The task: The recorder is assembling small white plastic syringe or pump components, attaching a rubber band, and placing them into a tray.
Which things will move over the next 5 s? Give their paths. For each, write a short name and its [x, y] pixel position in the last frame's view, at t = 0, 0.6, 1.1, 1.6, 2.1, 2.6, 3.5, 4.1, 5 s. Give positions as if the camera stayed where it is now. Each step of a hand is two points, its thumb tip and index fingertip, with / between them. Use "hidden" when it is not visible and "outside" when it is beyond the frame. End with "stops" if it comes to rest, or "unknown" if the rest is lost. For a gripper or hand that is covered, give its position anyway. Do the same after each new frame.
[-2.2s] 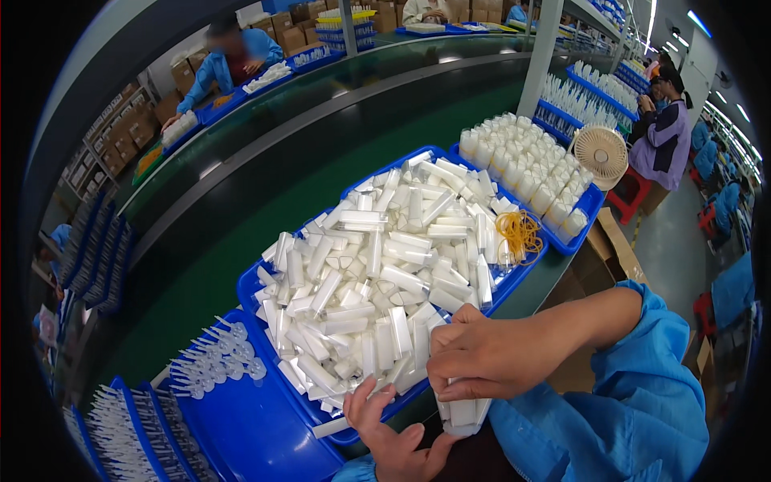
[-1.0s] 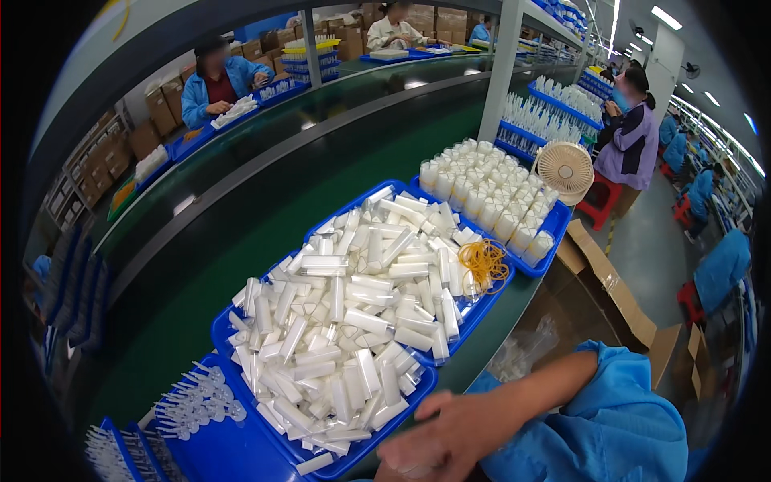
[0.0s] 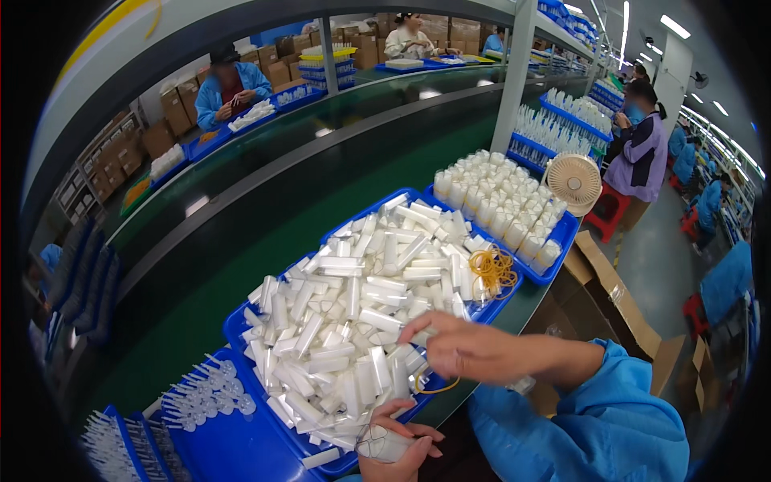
white tube cluster assembly: [385, 443] [373, 477] [390, 454] [413, 446] [538, 263] [556, 237] [551, 244] stops
yellow rubber band: [436, 381] [419, 434] outside [485, 377] [531, 265] hidden hidden hidden hidden
pronged plastic base assembly: hidden hidden hidden hidden hidden hidden [229, 451] [417, 446] [425, 448]
white plastic tube: hidden hidden hidden hidden hidden hidden hidden [420, 365] [431, 423]
left hand: [432, 441]/[416, 439] outside [432, 449]/[328, 400] [423, 442]/[380, 411] outside/[359, 466] [222, 433]/[208, 416] [240, 459]/[223, 452] [416, 457]/[411, 447] [423, 453]/[412, 446]
right hand: [441, 358]/[445, 369] [431, 418]/[439, 428] outside [432, 450]/[388, 430] [543, 292]/[548, 265] [552, 238]/[558, 236] [429, 260]/[417, 251] [422, 355]/[394, 338] [428, 418]/[422, 413]

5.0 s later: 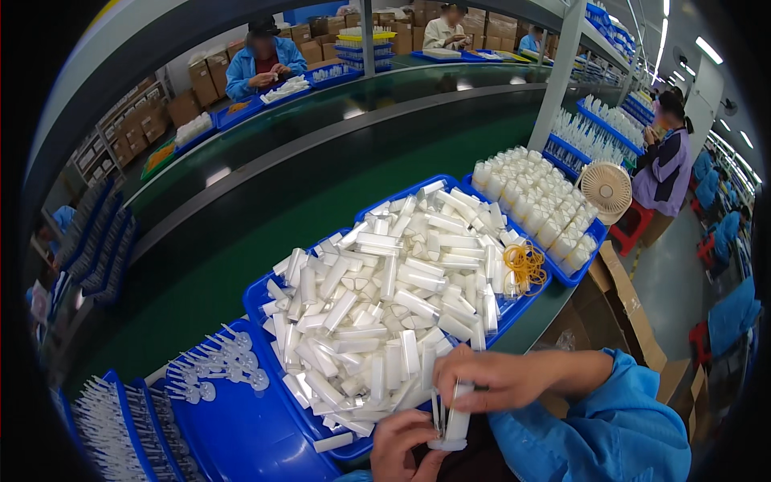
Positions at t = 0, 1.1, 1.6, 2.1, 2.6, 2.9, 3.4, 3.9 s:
pronged plastic base assembly: [447, 437] [438, 424] [438, 423] [429, 437] [386, 435] [398, 436] [437, 430] [463, 436]
white plastic tube: [459, 412] [449, 398] [453, 400] hidden hidden hidden hidden hidden
white plastic tube: hidden [434, 340] [446, 349] [441, 407] [384, 415] [403, 412] hidden hidden
white plastic tube: hidden hidden hidden hidden hidden hidden [424, 360] [467, 419]
left hand: [444, 443]/[436, 435] [433, 433]/[434, 428] [431, 431]/[440, 427] [434, 446]/[427, 441] [399, 451]/[376, 444] [402, 450]/[392, 443] [433, 439]/[436, 438] [449, 437]/[441, 438]
right hand: [458, 406]/[450, 401] [432, 339]/[397, 313] [440, 347]/[414, 333] [434, 397]/[434, 387] [360, 327]/[326, 316] [362, 305]/[320, 285] [416, 364]/[397, 347] [459, 418]/[455, 412]

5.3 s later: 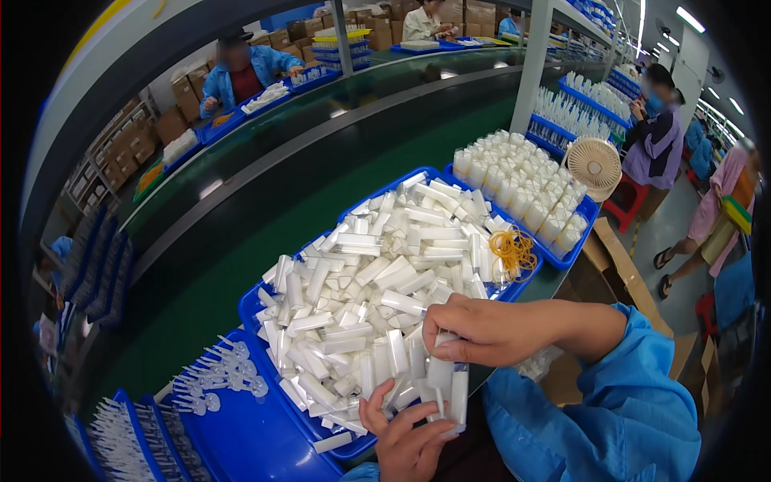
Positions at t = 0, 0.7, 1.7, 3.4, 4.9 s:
pronged plastic base assembly: [445, 412] [461, 417] [442, 428] [447, 426] hidden
white plastic tube: [442, 361] [462, 405] hidden hidden hidden
left hand: [452, 431]/[448, 427] [464, 434]/[402, 406] [475, 444]/[465, 425] [456, 427]/[428, 399] [235, 394]/[226, 384]
right hand: [439, 355]/[434, 345] [455, 400]/[456, 393] [501, 233]/[502, 227] [464, 444]/[446, 418] [441, 221]/[439, 203]

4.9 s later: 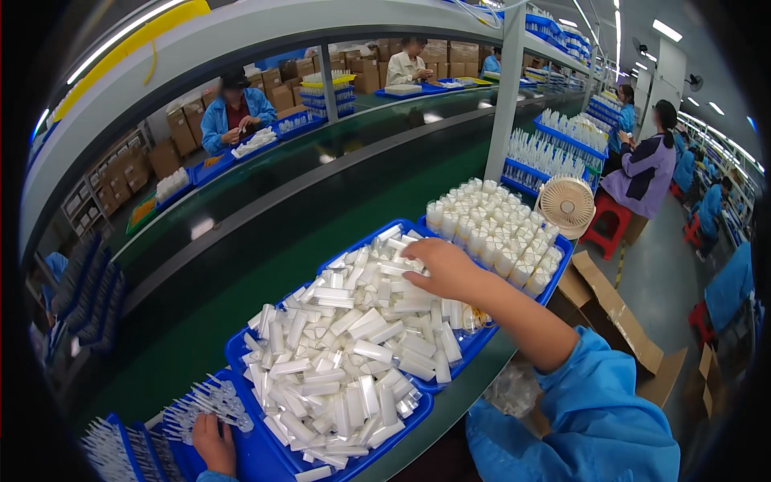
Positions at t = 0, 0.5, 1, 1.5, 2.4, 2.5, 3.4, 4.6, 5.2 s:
pronged plastic base assembly: hidden hidden [414, 455] [425, 451] [397, 452] [398, 453] [423, 452] [400, 449] [426, 454]
white plastic tube: hidden [405, 289] [428, 378] [429, 388] [397, 434] [403, 435] [435, 430] [419, 436] hidden
white plastic tube: hidden hidden hidden hidden hidden hidden [419, 372] [405, 431] [439, 437]
left hand: [222, 429]/[214, 420] outside [415, 474]/[413, 465] [425, 462]/[428, 460] [413, 465]/[388, 457] [412, 467]/[386, 458] [422, 462]/[421, 454] [406, 466]/[387, 454] [426, 470]/[417, 465]
right hand: [411, 275]/[409, 257] [393, 299]/[389, 262] [420, 386]/[402, 346] [424, 383]/[405, 371] [405, 322]/[399, 297] [408, 296]/[408, 278] [418, 368]/[404, 356] [403, 293]/[384, 282] [419, 385]/[414, 379]

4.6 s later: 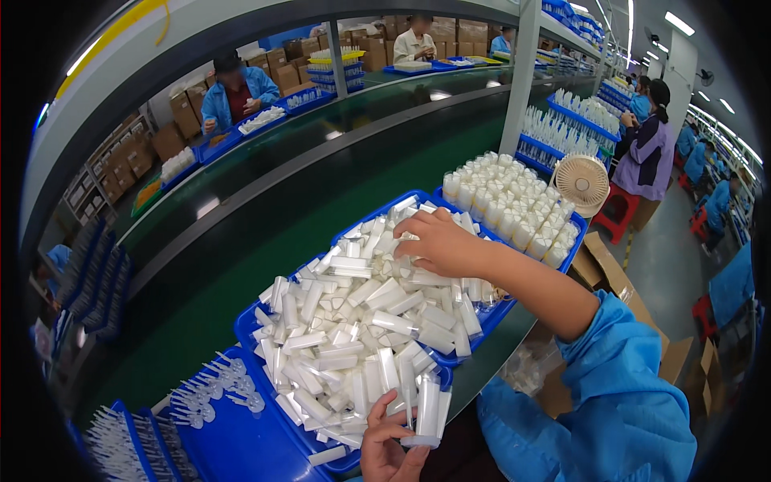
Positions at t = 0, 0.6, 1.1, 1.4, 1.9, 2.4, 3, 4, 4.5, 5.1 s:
pronged plastic base assembly: [422, 427] [449, 432] [447, 446] [448, 448] [438, 467] [419, 456] [401, 441] [452, 439] [447, 433] [431, 445]
white plastic tube: [428, 407] [462, 413] [465, 434] [464, 437] hidden hidden hidden hidden hidden hidden
white plastic tube: hidden [431, 364] [453, 378] [454, 391] [450, 440] [421, 445] [403, 419] hidden hidden hidden
white plastic tube: hidden hidden hidden hidden hidden hidden [355, 267] [448, 392] [450, 422] hidden
left hand: [429, 444]/[409, 432] [448, 448]/[440, 443] [443, 459]/[436, 454] [444, 466]/[437, 468] [434, 480]/[419, 467] [419, 462]/[402, 456] [413, 456]/[396, 450] [464, 464]/[452, 453] [465, 454]/[402, 422] [470, 467]/[461, 441]
right hand: [420, 264]/[402, 252] [441, 358]/[437, 351] [462, 390]/[447, 387] [471, 410]/[449, 406] [470, 441]/[451, 445] [435, 452]/[400, 445] [362, 277]/[357, 260] [434, 390]/[435, 387] [442, 425]/[440, 422] [483, 275]/[478, 258]

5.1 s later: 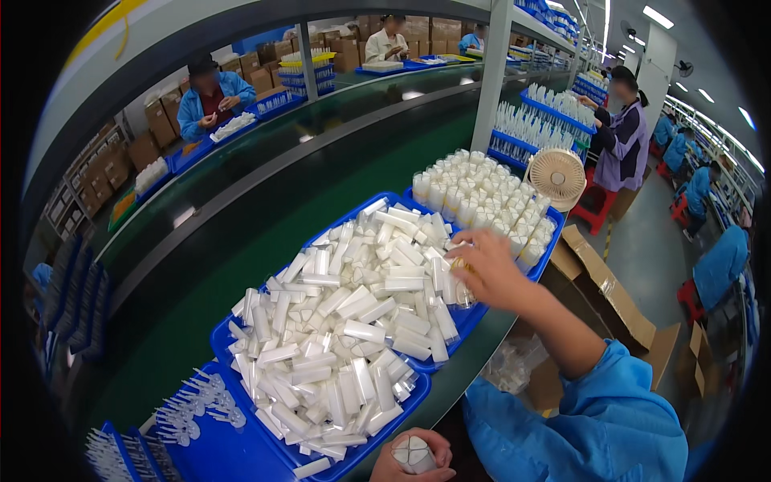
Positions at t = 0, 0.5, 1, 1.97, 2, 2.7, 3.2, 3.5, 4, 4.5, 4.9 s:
pronged plastic base assembly: [413, 454] [408, 448] [365, 451] [415, 450] [419, 449] [561, 212] hidden hidden hidden hidden hidden
yellow rubber band: hidden [461, 257] [406, 394] hidden hidden hidden hidden hidden hidden hidden hidden
pronged plastic base assembly: hidden hidden hidden hidden hidden hidden hidden [192, 393] [223, 450] [363, 444] [392, 448]
white plastic tube: hidden hidden hidden hidden hidden hidden hidden hidden [412, 232] [409, 368] [406, 369]
left hand: [455, 475]/[444, 448] [451, 457]/[437, 445] [408, 439]/[391, 429] [423, 448]/[374, 414] [425, 448]/[375, 414] [213, 458]/[198, 444] [223, 424]/[207, 408] [202, 408]/[190, 396] [238, 466]/[220, 461] [368, 454]/[344, 443] [394, 452]/[377, 444]
right hand: [459, 277]/[452, 260] [466, 251]/[464, 244] [409, 379]/[411, 373] [436, 455]/[397, 435] [438, 460]/[402, 443] [560, 210]/[571, 199] [524, 207]/[529, 191] [397, 224]/[395, 206] [399, 230]/[400, 222] [398, 387]/[395, 371] [401, 347]/[389, 344]

